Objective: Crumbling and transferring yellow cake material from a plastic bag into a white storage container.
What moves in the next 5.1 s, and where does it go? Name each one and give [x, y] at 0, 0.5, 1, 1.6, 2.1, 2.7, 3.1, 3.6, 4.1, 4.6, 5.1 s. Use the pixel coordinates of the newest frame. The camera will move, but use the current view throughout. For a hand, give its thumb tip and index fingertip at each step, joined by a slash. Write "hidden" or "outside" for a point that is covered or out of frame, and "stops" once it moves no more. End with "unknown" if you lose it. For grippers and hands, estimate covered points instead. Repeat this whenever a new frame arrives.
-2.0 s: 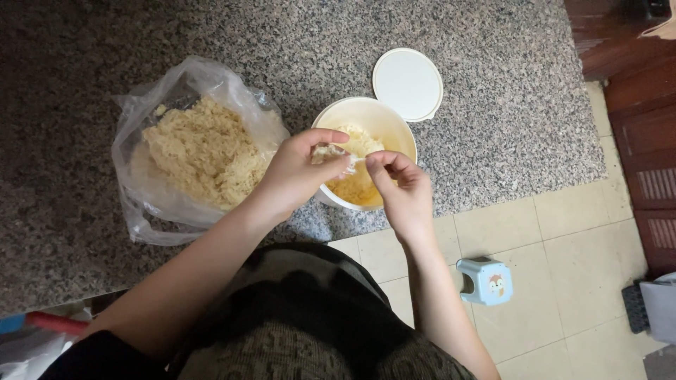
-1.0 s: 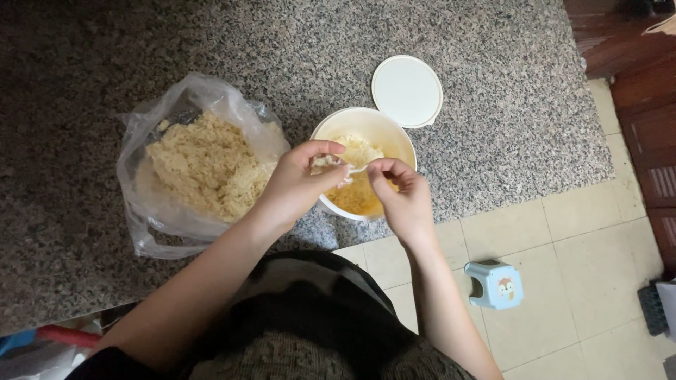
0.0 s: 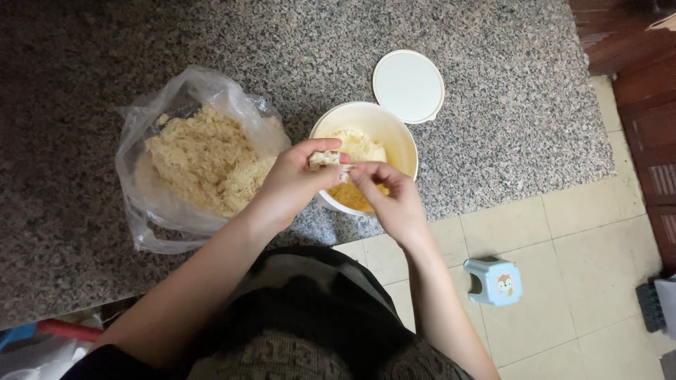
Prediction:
small clump of pale yellow shredded food: [332, 163] [325, 166] [348, 171] [346, 172] [337, 178] [332, 168] [330, 167] [341, 194] [343, 182] [346, 170] [350, 173]
left hand: [344, 176]/[340, 143] [342, 168]/[337, 150] [357, 174]/[351, 169] [353, 175]/[349, 172] [342, 154]/[345, 159] [338, 179]/[342, 146] [339, 176]/[338, 144] [351, 172]/[347, 170] [355, 170]/[348, 169] [351, 177]/[347, 171] [347, 178]/[345, 174]
right hand: [351, 177]/[351, 172] [370, 165]/[367, 167] [349, 177]/[354, 170] [360, 173]/[359, 175] [364, 170]/[366, 156] [357, 172]/[356, 172] [367, 168]/[363, 170] [363, 168]/[359, 168] [356, 173]/[356, 172] [355, 175]/[354, 173] [379, 169]/[374, 171]

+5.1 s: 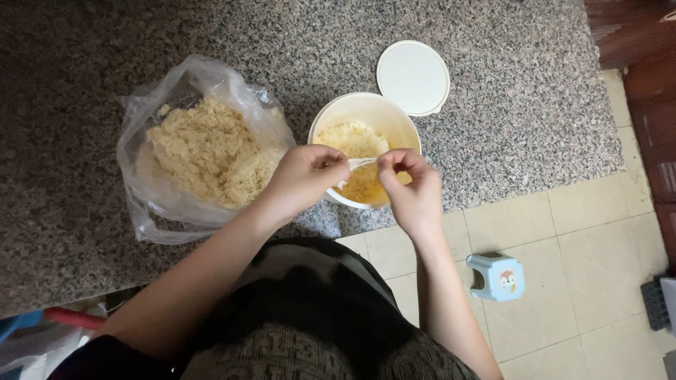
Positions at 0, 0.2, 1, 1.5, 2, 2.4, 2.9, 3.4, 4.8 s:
small clump of pale yellow shredded food: [353, 167] [346, 172] [338, 171] [355, 164] [351, 165] [332, 172] [340, 174] [352, 165] [358, 161]
left hand: [350, 171]/[348, 167] [354, 158]/[352, 159] [336, 167]/[338, 136] [353, 166]/[349, 144] [348, 168]/[346, 144] [344, 151]/[345, 144] [342, 165]/[337, 136] [347, 167]/[345, 144] [362, 161]/[357, 159]
right hand: [383, 162]/[378, 165] [384, 161]/[387, 148] [347, 182]/[351, 170] [354, 179]/[362, 170] [364, 173]/[362, 171] [362, 168]/[366, 159] [353, 175]/[355, 171] [366, 169]/[363, 167] [363, 167]/[362, 164]

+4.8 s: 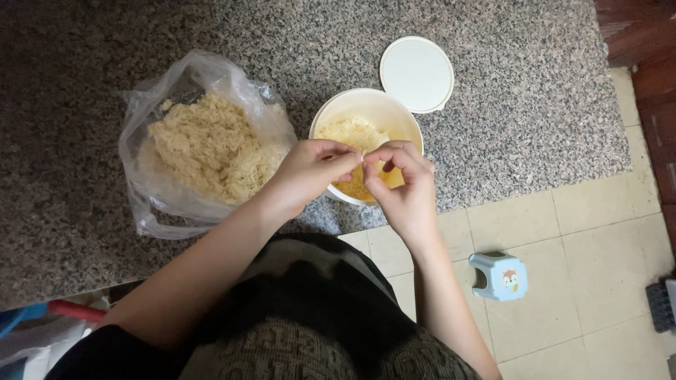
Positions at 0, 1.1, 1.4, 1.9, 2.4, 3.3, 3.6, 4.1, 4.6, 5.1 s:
small clump of pale yellow shredded food: [360, 157] [361, 155] [337, 167] [343, 167] [343, 171] [359, 156] [357, 154] [362, 154] stops
left hand: [364, 157]/[359, 155] [354, 156]/[353, 154] [358, 146]/[358, 149] [347, 155]/[346, 131] [344, 165]/[332, 128] [356, 158]/[356, 136] [352, 155]/[351, 131] [359, 160]/[359, 140] [360, 161]/[360, 149] [361, 158]/[357, 154]
right hand: [364, 164]/[364, 160] [380, 157]/[376, 158] [367, 158]/[371, 141] [355, 164]/[362, 152] [361, 166]/[359, 156] [367, 161]/[368, 159] [378, 155]/[373, 151] [365, 156]/[362, 155] [368, 155]/[365, 152] [365, 158]/[363, 159]

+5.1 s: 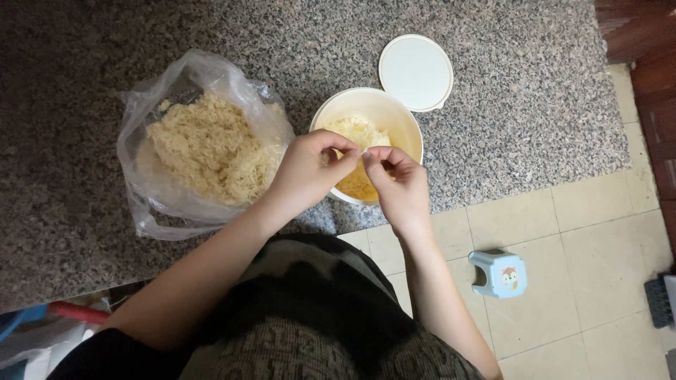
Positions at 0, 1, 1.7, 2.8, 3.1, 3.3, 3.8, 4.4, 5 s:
small clump of pale yellow shredded food: [361, 152] [359, 155] [331, 164] [333, 165] [363, 153] [361, 155] [360, 154] [340, 168] [378, 165]
left hand: [360, 157]/[356, 153] [352, 160]/[352, 158] [332, 131]/[339, 130] [344, 153]/[348, 138] [360, 157]/[357, 154] [360, 158]/[356, 156] [354, 160]/[354, 157] [353, 146]/[353, 146] [374, 175]/[365, 143]
right hand: [364, 157]/[362, 159] [370, 160]/[367, 164] [376, 152]/[376, 148] [369, 151]/[361, 159] [372, 151]/[366, 156] [365, 154]/[362, 160] [376, 157]/[372, 158] [382, 154]/[379, 150] [383, 172]/[384, 165]

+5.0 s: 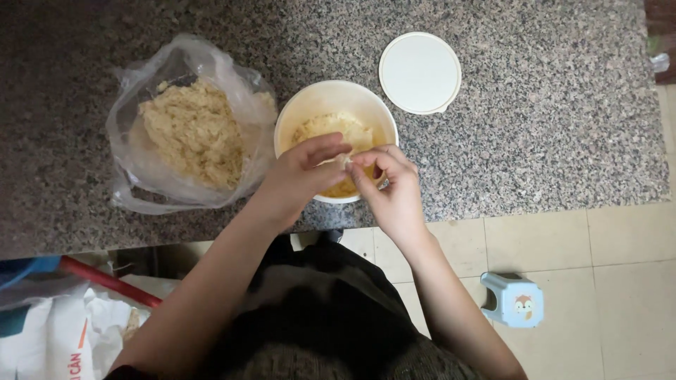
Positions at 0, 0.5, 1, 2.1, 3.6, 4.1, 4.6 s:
small clump of pale yellow shredded food: [345, 160] [336, 154] [320, 141] [295, 139] hidden hidden hidden
left hand: [339, 171]/[338, 137] [328, 156]/[327, 137] [314, 140]/[317, 116] [297, 125]/[309, 121] [279, 135]/[286, 130] [277, 136]/[286, 132] [295, 148]/[301, 147]
right hand: [349, 169]/[351, 161] [359, 154]/[358, 153] [347, 143]/[345, 144] [342, 144]/[338, 144] [326, 168]/[327, 165] [335, 168]/[346, 171] [331, 167]/[339, 159]

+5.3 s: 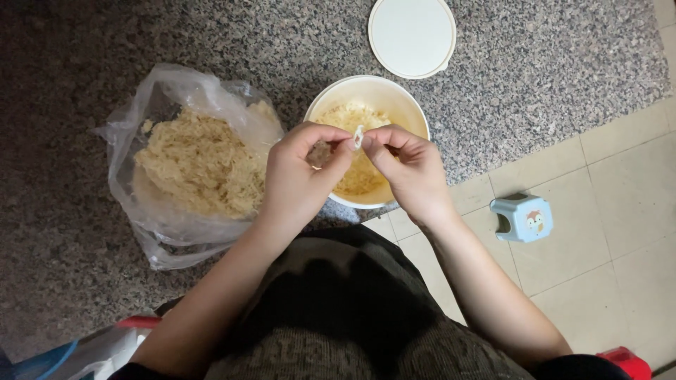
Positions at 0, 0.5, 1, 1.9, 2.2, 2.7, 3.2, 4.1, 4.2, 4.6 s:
small clump of pale yellow shredded food: [358, 137] [351, 139] [356, 133] [331, 140] [340, 146] [347, 146] [347, 142] [348, 155] [344, 153] [345, 146]
left hand: [351, 147]/[351, 140] [348, 149]/[345, 146] [335, 141]/[336, 140] [331, 143]/[338, 120] [330, 150]/[339, 121] [339, 152]/[339, 116] [339, 146]/[335, 119] [344, 152]/[336, 119] stops
right hand: [361, 146]/[355, 149] [358, 145]/[358, 145] [383, 138]/[380, 138] [394, 122]/[391, 118] [385, 132]/[388, 127] [362, 149]/[364, 145] [384, 140]/[383, 139] [365, 143]/[364, 139] [375, 138]/[373, 138] [359, 152]/[361, 146]

